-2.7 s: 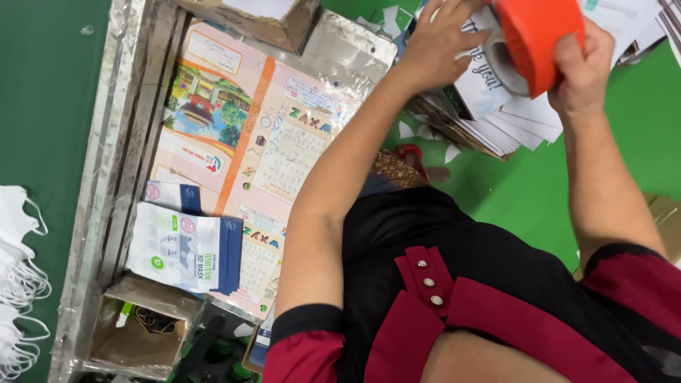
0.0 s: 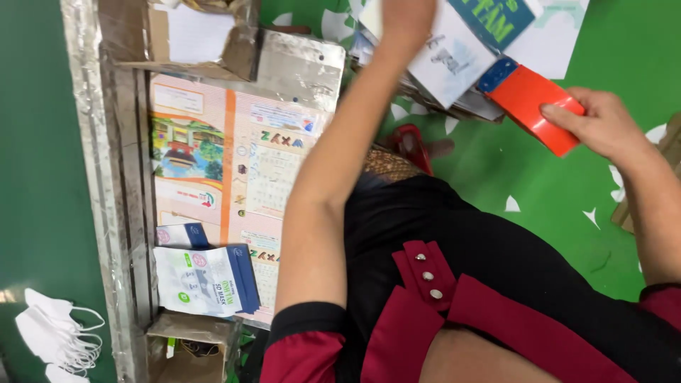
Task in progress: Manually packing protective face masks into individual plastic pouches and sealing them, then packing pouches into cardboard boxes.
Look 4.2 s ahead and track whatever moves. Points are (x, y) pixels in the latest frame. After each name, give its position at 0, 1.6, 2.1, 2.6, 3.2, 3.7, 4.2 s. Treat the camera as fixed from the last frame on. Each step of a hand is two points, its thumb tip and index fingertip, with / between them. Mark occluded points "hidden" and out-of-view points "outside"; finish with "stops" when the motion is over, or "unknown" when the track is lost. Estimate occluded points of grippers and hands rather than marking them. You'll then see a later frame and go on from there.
orange tape dispenser: (534, 104) (554, 136) stops
printed white cardboard box: hidden hidden hidden (521, 58) (546, 8) (551, 5) outside

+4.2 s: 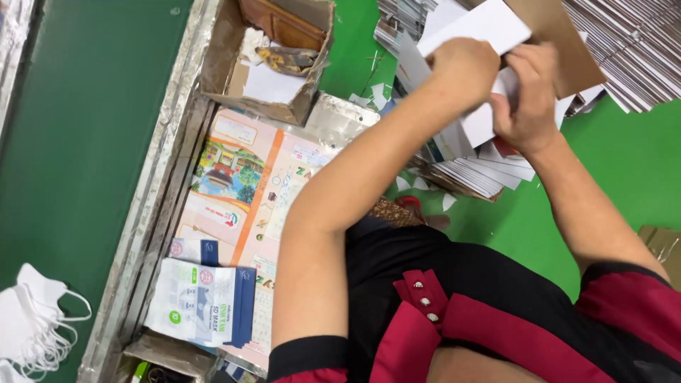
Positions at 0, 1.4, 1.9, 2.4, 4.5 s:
orange tape dispenser: (504, 147) (551, 164) (585, 102) (522, 110) (585, 209)
printed white cardboard box: (495, 64) hidden hidden (465, 139) hidden
right hand: (487, 97)/(512, 52) (527, 168)/(551, 152) (614, 82)/(612, 74) (568, 119)/(558, 121) (613, 215)/(608, 206)

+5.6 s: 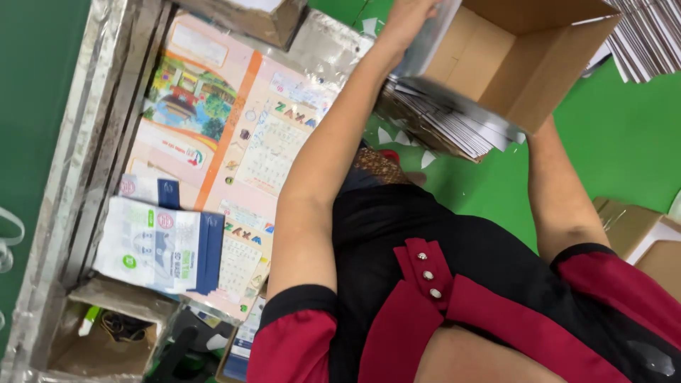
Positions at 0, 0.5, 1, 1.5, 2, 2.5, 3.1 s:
printed white cardboard box: (505, 59) (411, 168) stops
stack of white face masks: hidden hidden outside (241, 199) (236, 209) (279, 213) (242, 188)
left hand: outside (132, 93)/(70, 73) outside (247, 230)/(184, 226) (251, 213)/(212, 218) (267, 222)/(249, 215) (201, 317)/(204, 321)

